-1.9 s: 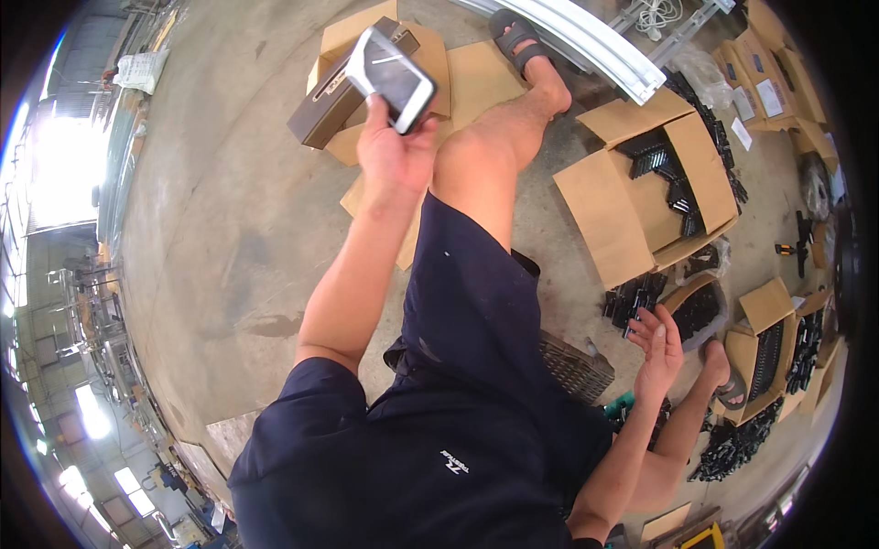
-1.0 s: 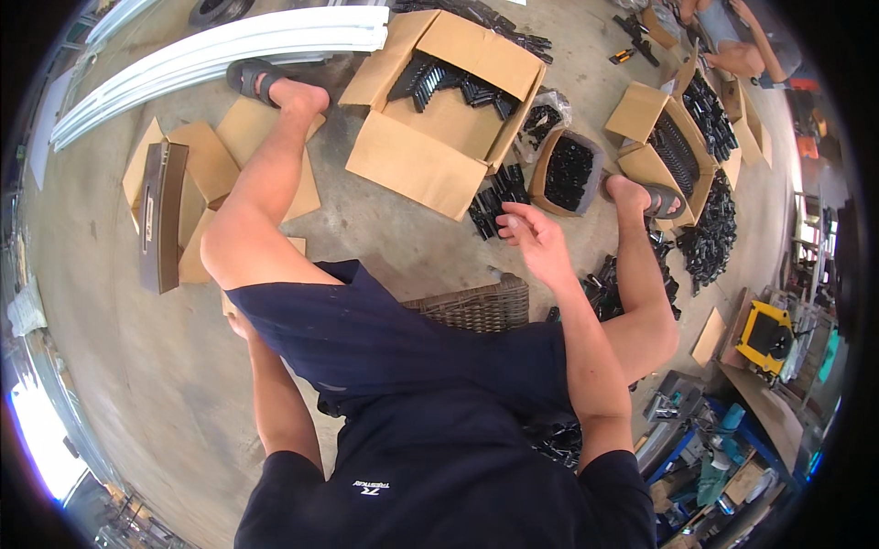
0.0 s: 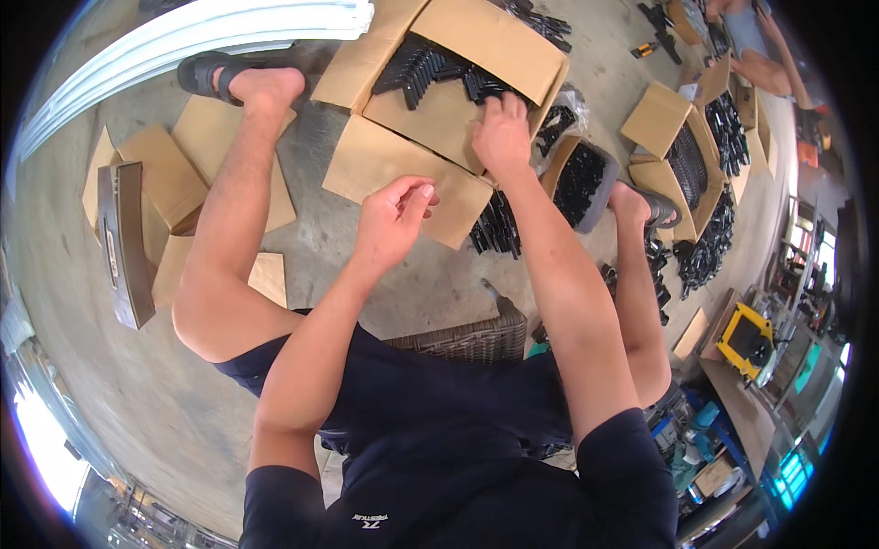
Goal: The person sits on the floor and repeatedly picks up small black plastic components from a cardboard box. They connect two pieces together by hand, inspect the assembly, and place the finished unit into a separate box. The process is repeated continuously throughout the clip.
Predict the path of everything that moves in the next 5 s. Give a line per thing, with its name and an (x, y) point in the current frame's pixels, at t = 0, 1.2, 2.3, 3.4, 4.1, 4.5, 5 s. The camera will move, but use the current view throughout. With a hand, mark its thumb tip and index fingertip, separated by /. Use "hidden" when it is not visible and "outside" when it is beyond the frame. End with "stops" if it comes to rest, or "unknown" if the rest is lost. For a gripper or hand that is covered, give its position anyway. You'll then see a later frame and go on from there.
black T-shaped pipe connector: hidden (432, 177) (464, 216) (487, 262) (480, 269) (480, 252) (484, 238)
left hand: (428, 188)/(434, 185) (433, 185)/(453, 186) (460, 234)/(472, 223) (495, 296)/(500, 235) (484, 280)/(485, 219) (481, 265)/(484, 204) (470, 251)/(486, 200)
right hand: (481, 115)/(493, 105) (446, 207)/(457, 193) (467, 255)/(484, 245) (501, 284)/(500, 259) (582, 195)/(583, 194) (553, 199)/(551, 194) (553, 198)/(549, 191)

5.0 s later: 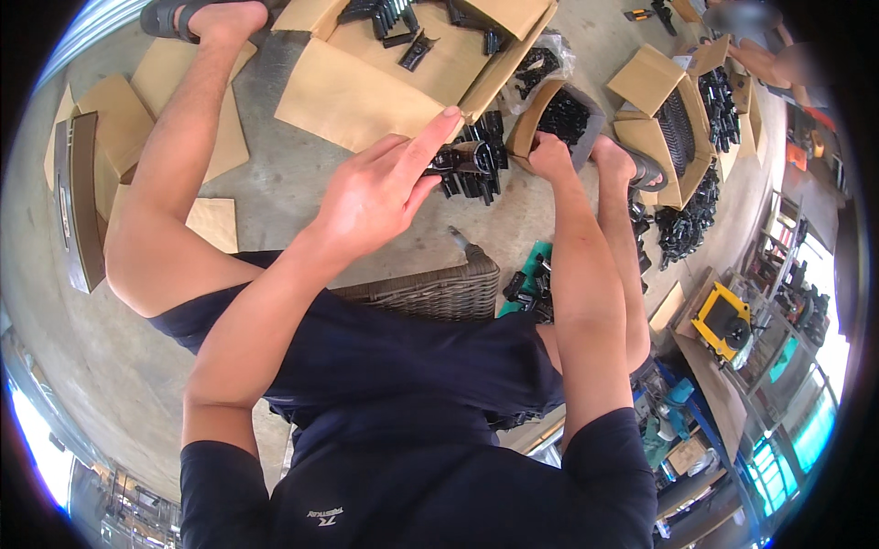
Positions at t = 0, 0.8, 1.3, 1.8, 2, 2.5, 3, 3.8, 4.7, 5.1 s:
black T-shaped pipe connector: (450, 161) (454, 152) (460, 163) (456, 165) (457, 162) (457, 181) (465, 172) (402, 120) (392, 103) (388, 98)
small black bolt: hidden (532, 161) (478, 175) hidden hidden hidden hidden hidden hidden hidden
left hand: (433, 179)/(453, 112) (436, 169)/(453, 100) (441, 180)/(458, 106) (445, 183)/(455, 97) (446, 188)/(459, 101) (453, 194)/(465, 115) (448, 194)/(461, 131) (419, 125)/(416, 103) (379, 110)/(379, 101) (373, 99)/(373, 93)
right hand: (531, 146)/(527, 140) (538, 163)/(533, 154) (509, 194)/(501, 168) (485, 175)/(479, 155) (482, 175)/(472, 155) (476, 181)/(466, 158) (480, 180)/(472, 160) (562, 143)/(563, 135) (504, 78)/(507, 82) (502, 88)/(503, 87)

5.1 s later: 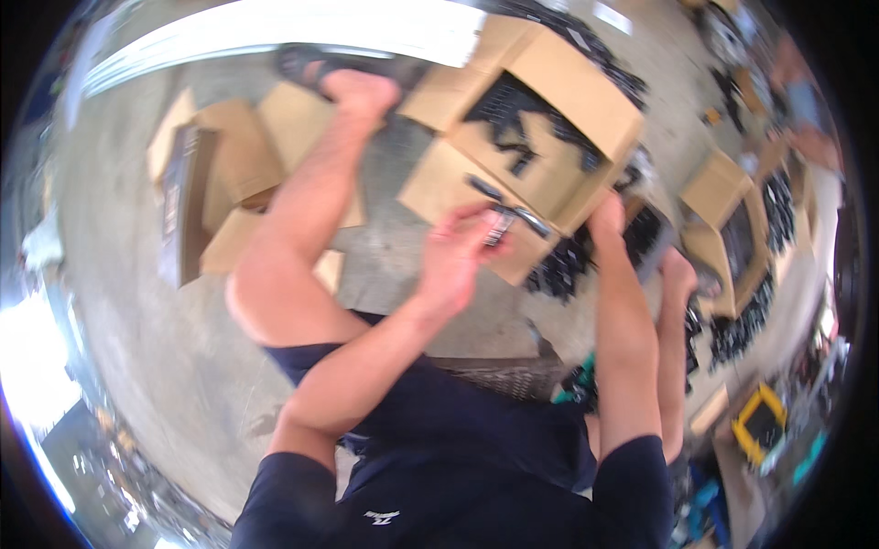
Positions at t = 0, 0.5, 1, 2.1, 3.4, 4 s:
black T-shaped pipe connector: (503, 215) (524, 207) (502, 193) (496, 197) (497, 210) (497, 208)
left hand: (491, 216)/(490, 206) (506, 206)/(507, 202) (487, 200)/(491, 193) (479, 208)/(482, 198) (483, 220)/(481, 206) (483, 218)/(481, 206)
right hand: (591, 196)/(592, 194) (600, 190)/(605, 186) (584, 238)/(588, 228) (509, 214)/(509, 202) (510, 221)/(502, 221) (509, 223)/(505, 221)

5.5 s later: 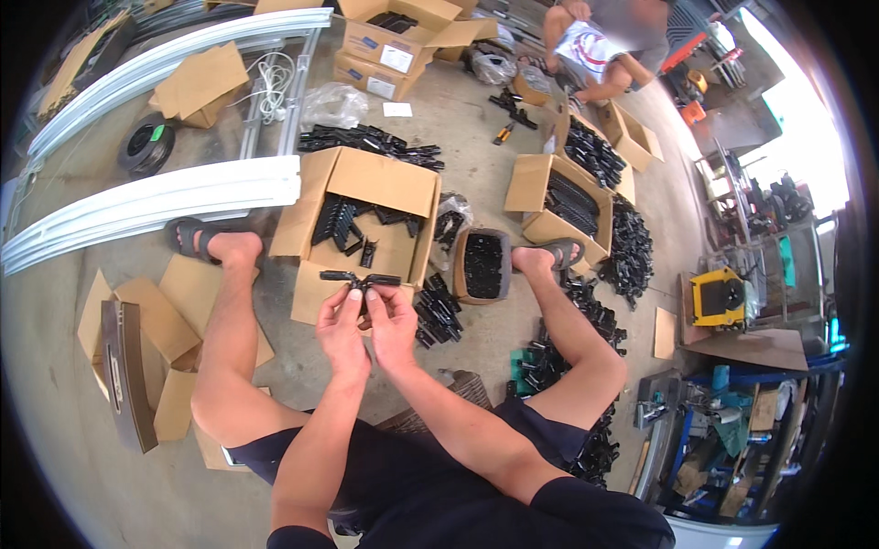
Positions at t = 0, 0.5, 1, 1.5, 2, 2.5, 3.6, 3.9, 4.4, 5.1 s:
black T-shaped pipe connector: (360, 284) (358, 283) (358, 282) (360, 283) (362, 286) (432, 345) (430, 314) (417, 330) (437, 329) (553, 272)
left hand: (355, 294)/(351, 288) (353, 295)/(348, 288) (352, 293)/(348, 288) (355, 294)/(350, 287) (356, 294)/(353, 289) (421, 334)/(430, 338) (414, 325)/(418, 314) (410, 341)/(414, 331) (418, 348)/(419, 332) (548, 303)/(546, 278)
right hand: (371, 292)/(370, 290) (371, 287)/(369, 290) (370, 286)/(368, 289) (372, 288)/(370, 289) (386, 296)/(393, 277) (451, 353)/(442, 325) (441, 324)/(444, 318) (434, 338)/(437, 335) (458, 352)/(449, 329) (589, 303)/(575, 284)

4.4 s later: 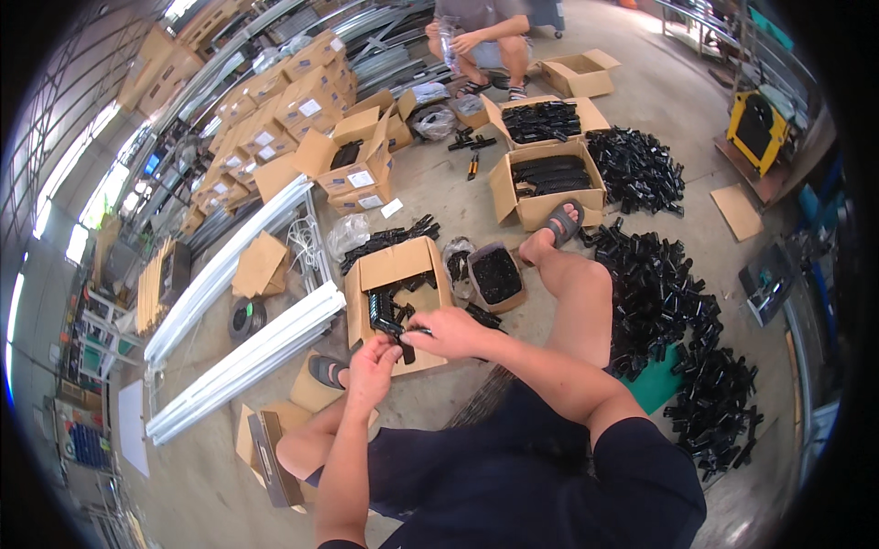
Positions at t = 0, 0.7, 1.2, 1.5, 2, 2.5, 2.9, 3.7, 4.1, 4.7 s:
black T-shaped pipe connector: (398, 335) (377, 267) (418, 295) (415, 284) (409, 267) (403, 269) (407, 277) stops
left hand: (396, 352)/(396, 343) (387, 284)/(387, 271) (420, 310)/(411, 292) (407, 295)/(404, 282) (404, 274)/(404, 263) (406, 279)/(404, 266) (414, 284)/(408, 269) stops
right hand: (405, 342)/(411, 332) (394, 270)/(403, 262) (425, 303)/(425, 295) (419, 289)/(418, 282) (412, 273)/(408, 262) (412, 256)/(412, 241) (424, 274)/(419, 268) stops

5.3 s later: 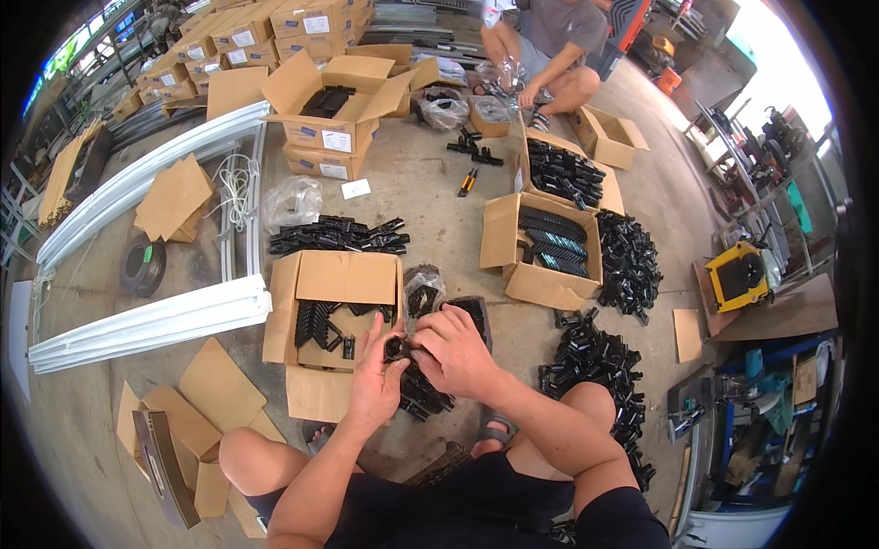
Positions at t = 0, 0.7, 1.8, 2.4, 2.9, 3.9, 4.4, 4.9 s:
left hand: (405, 360)/(401, 337) (408, 360)/(400, 335) (404, 361)/(399, 336) (408, 362)/(402, 340) (408, 364)/(403, 341) (388, 350)/(397, 329) (405, 361)/(396, 330) (402, 371)/(396, 350)
right hand: (421, 354)/(420, 342) (419, 357)/(420, 346) (420, 360)/(419, 348) (421, 358)/(422, 346) (423, 359)/(422, 349) (405, 358)/(404, 331) (418, 363)/(420, 340) (413, 366)/(415, 338)

